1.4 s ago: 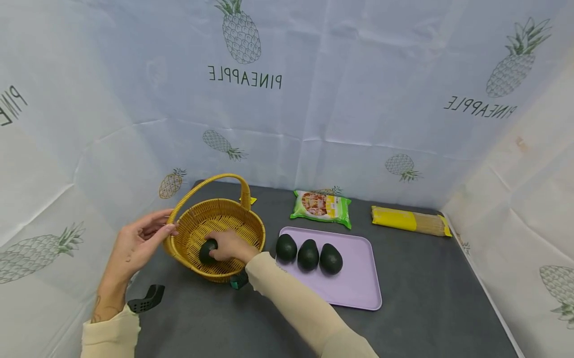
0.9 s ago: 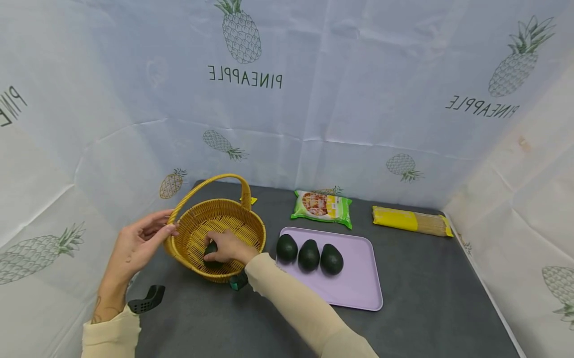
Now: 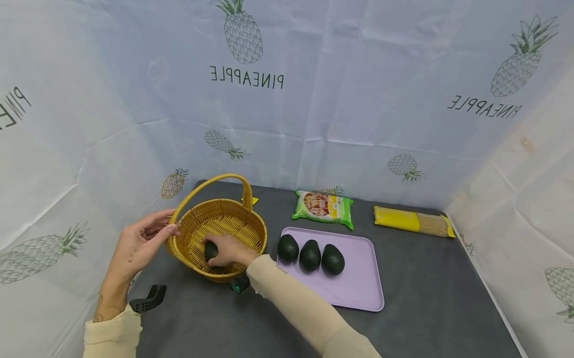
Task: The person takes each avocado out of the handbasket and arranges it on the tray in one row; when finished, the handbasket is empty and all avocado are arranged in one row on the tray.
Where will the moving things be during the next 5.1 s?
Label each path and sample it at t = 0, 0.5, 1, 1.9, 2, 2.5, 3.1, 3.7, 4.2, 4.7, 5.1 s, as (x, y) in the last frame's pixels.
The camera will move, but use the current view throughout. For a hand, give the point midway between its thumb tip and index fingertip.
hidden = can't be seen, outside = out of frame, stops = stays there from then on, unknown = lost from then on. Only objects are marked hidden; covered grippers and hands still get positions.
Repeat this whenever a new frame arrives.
dark green avocado: (213, 252) (220, 244) (226, 233) (250, 224) (254, 222) (279, 218) (318, 220) (349, 230) (359, 258) (355, 263) (355, 263)
right hand: (200, 256) (209, 248) (216, 235) (242, 220) (246, 218) (274, 213) (315, 214) (347, 226) (357, 252) (352, 261) (353, 261)

